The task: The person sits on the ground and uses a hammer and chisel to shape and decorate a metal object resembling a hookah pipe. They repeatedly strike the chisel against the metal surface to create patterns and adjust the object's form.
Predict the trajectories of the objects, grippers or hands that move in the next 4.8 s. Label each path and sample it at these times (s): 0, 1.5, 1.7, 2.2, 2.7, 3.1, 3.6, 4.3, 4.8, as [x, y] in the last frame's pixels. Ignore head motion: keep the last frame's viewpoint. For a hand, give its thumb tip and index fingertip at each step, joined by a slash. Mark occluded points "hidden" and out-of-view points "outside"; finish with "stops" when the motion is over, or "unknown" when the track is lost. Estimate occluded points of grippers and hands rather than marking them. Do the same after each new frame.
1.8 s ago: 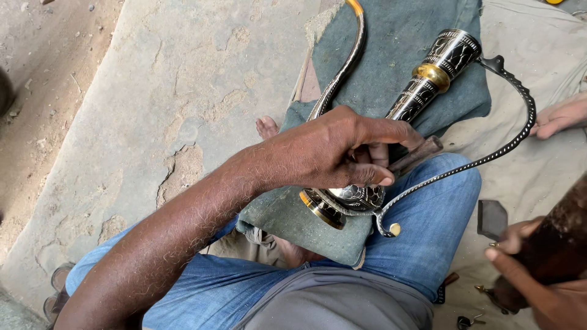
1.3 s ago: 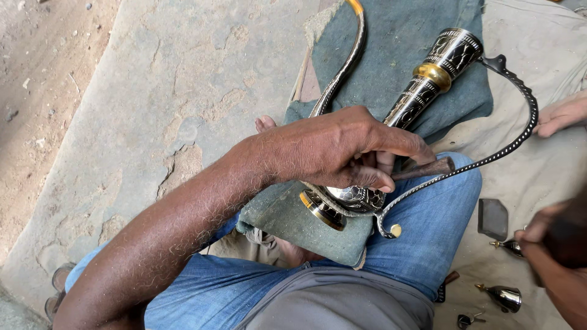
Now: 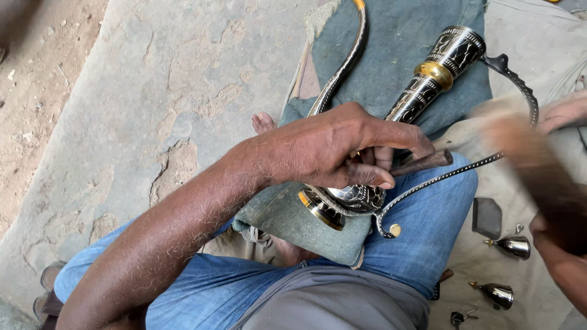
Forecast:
metal chisel: [422, 164] [406, 167] [406, 167] [407, 171] [410, 179] [392, 174] [399, 187] stops
wooden mallet stick: [537, 174] hidden [561, 133] [526, 174] [532, 168] hidden hidden [564, 130] [539, 166]
left hand: [398, 189]/[436, 155] [386, 197]/[408, 146] [387, 198]/[406, 147] [388, 195]/[414, 148] [393, 200]/[419, 159] [383, 207]/[397, 162] [382, 212]/[405, 166] [383, 214]/[409, 171] [381, 215]/[404, 171]
right hand: [527, 223]/[548, 216] [483, 144]/[457, 144] [486, 146]/[465, 144] [521, 175]/[508, 171] [523, 175]/[513, 171] [515, 175]/[509, 171] [512, 177]/[508, 175] [501, 168]/[502, 168] [513, 219]/[518, 221]

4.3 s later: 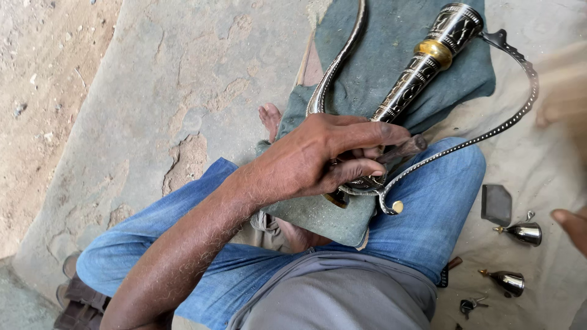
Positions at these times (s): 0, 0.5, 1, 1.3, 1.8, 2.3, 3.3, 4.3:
metal chisel: [403, 152] [399, 151] [396, 154] [400, 151] [396, 155] [354, 179] hidden [232, 165]
wooden mallet stick: [569, 101] [544, 140] [525, 171] [540, 192] [581, 253] [582, 198] [388, 290] hidden
engraved black and gold metal ewer: [374, 126] [374, 126] [374, 126] [374, 126] [374, 126] [374, 126] [372, 142] [366, 132]
grey-green cloth-covered work pad: [367, 101] [367, 101] [367, 101] [367, 101] [367, 101] [367, 101] [354, 122] [356, 103]
left hand: [382, 175]/[406, 133] [380, 175]/[401, 133] [382, 178]/[401, 133] [379, 177]/[401, 131] [377, 178]/[400, 135] [340, 195]/[352, 160] [326, 227]/[332, 199] [256, 153]/[268, 149]
right hand: [507, 146]/[509, 147] [521, 199]/[528, 202] [527, 205]/[536, 208] [531, 207]/[543, 188] [528, 179]/[539, 141] [506, 233]/[529, 218] [404, 198]/[404, 181] [404, 196]/[402, 163]

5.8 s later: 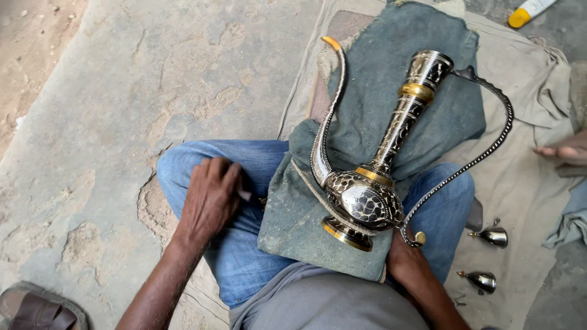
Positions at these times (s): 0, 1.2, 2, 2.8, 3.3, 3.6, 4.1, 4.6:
metal chisel: [242, 193] [363, 175] [378, 181] [379, 184] [373, 184] [376, 181] [372, 183] [376, 180]
wooden mallet stick: hidden [565, 271] [539, 152] [532, 167] [517, 188] [568, 130] [510, 186] [575, 123]
left hand: [246, 184]/[238, 166] [360, 197]/[372, 158] [363, 204]/[382, 166] [363, 203]/[380, 166] stops
right hand: [386, 243]/[383, 211] [524, 249]/[544, 244] [477, 172]/[492, 163] [479, 168]/[495, 159] [479, 173]/[496, 165] [486, 168]/[505, 159] [482, 175]/[501, 166] [486, 170]/[505, 162]

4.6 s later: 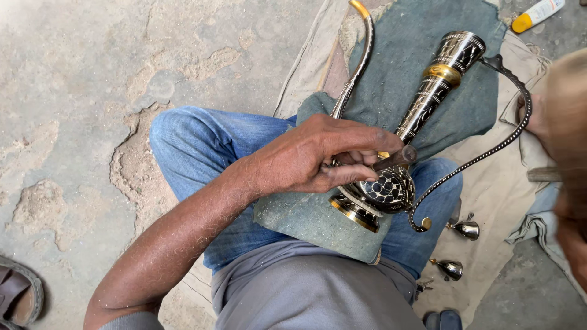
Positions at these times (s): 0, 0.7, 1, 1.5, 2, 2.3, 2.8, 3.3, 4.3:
metal chisel: [394, 160] [392, 157] [350, 112] [359, 126] [392, 128] [395, 132] [391, 133] [400, 136] [226, 133]
wooden mallet stick: [571, 128] [571, 209] [572, 244] [547, 247] [535, 92] [563, 82] [559, 94] [512, 148] [438, 233]
left hand: [375, 180]/[403, 143] [375, 175]/[400, 139] [353, 144]/[358, 97] [355, 156]/[362, 117] [377, 161]/[392, 117] [379, 162]/[395, 114] [377, 166]/[394, 124] [380, 169]/[402, 125] [246, 149]/[241, 131]
right hand: [474, 166]/[493, 160] [481, 162]/[503, 156] [496, 159]/[519, 154] [504, 210]/[528, 208] [515, 207]/[534, 200] [499, 176]/[514, 165] [493, 181]/[503, 168] [484, 167]/[489, 151] [416, 234]/[422, 222]

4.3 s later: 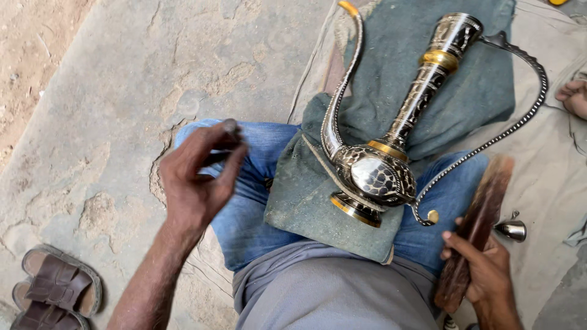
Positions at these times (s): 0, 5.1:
metal chisel: [229, 138] [428, 150]
left hand: [249, 152]/[243, 135] [408, 180]/[435, 135]

